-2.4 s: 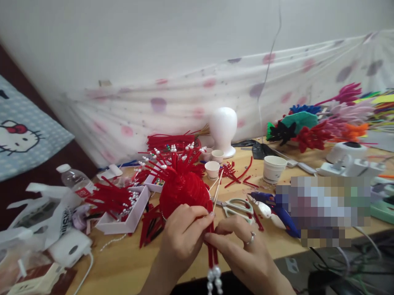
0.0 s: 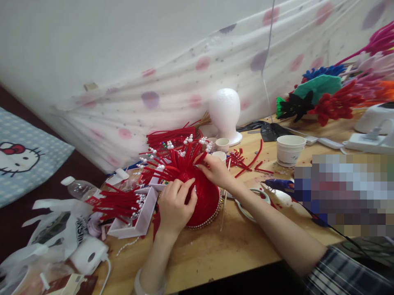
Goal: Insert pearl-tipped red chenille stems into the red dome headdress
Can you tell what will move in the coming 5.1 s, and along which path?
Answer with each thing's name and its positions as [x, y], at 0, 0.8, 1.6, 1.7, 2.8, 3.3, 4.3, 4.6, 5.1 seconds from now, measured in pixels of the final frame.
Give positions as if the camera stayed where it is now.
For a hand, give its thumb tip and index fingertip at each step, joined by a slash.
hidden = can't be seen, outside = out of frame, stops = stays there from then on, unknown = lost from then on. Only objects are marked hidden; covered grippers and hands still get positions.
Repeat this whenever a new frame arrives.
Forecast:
left hand: [191, 188]/[194, 179] [200, 188]/[196, 176] [200, 189]/[195, 176] [200, 189]/[195, 176] [199, 190]/[195, 177] [199, 190]/[196, 179] [196, 187]/[195, 177] [195, 187]/[196, 177] [189, 196]/[199, 195]

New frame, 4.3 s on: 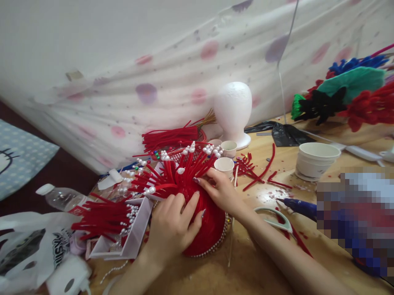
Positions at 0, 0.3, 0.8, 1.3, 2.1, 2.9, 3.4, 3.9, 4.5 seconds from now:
left hand: [198, 209]/[197, 194] [197, 209]/[198, 194] [189, 227]/[202, 226] [204, 228]/[194, 215] [202, 221]/[191, 191] [205, 214]/[192, 186] [204, 212]/[192, 188] [202, 211]/[193, 190] [199, 208]/[193, 190]

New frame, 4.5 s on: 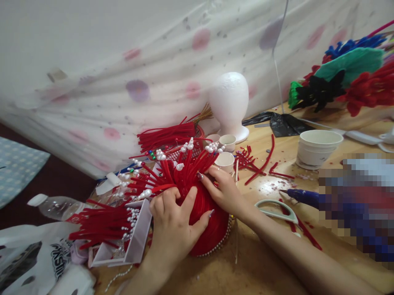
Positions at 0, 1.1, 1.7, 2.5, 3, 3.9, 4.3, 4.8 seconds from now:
left hand: [202, 207]/[194, 189] [203, 208]/[202, 201] [206, 212]/[196, 207] [204, 210]/[196, 209] [201, 210]/[197, 207] [200, 210]/[197, 200] [201, 210]/[198, 195] [201, 210]/[199, 197]

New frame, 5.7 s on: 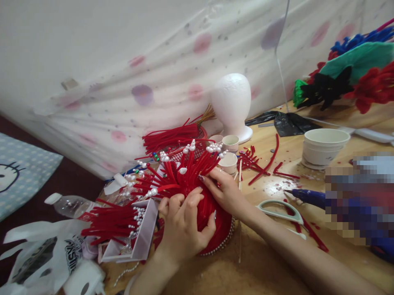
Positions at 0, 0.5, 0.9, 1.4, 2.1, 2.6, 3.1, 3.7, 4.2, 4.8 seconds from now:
bunch of pearl-tipped red chenille stems: [209, 162] [209, 165] [210, 166] [209, 166] [210, 167] [210, 168] [212, 166] [215, 167] stops
left hand: [208, 210]/[205, 198] [210, 214]/[208, 215] [213, 245]/[218, 248] [166, 229]/[167, 214] [172, 220]/[172, 197] [173, 219]/[165, 196] [167, 229]/[168, 215] [210, 212]/[211, 198] [207, 211]/[211, 200] [206, 210]/[211, 201]
right hand: [203, 176]/[199, 180] [203, 177]/[205, 184] [201, 178]/[203, 182] [201, 180]/[204, 184] [200, 180]/[205, 186] [200, 180]/[204, 184] [201, 179]/[202, 180] [205, 178]/[205, 183] [206, 178]/[203, 183] [205, 179]/[198, 181]

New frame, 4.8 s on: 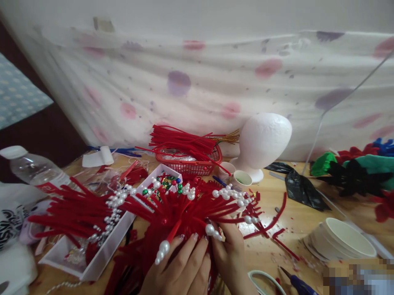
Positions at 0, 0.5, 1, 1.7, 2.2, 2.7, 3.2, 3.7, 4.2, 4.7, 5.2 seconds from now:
bunch of pearl-tipped red chenille stems: [228, 218] [229, 216] [222, 209] [218, 208] [219, 205] [212, 202] [211, 203] [213, 203] [213, 205] [214, 204] [211, 204]
left hand: [203, 273]/[209, 255] [209, 274]/[211, 250] [208, 277]/[208, 253] [207, 274]/[207, 253] [206, 270]/[207, 246] [205, 270]/[206, 249] [205, 268]/[206, 250] [204, 268]/[208, 248] [204, 266]/[205, 246] [203, 267]/[207, 254] [202, 265]/[205, 251]
right hand: [210, 222]/[201, 219] [211, 217]/[207, 221] [208, 213]/[213, 216] [209, 219]/[205, 223] [209, 218]/[204, 222] [205, 220]/[203, 218] [205, 221]/[201, 220] [204, 221]/[196, 208] [202, 220]/[193, 208] [206, 222]/[198, 208] [205, 218]/[196, 205]

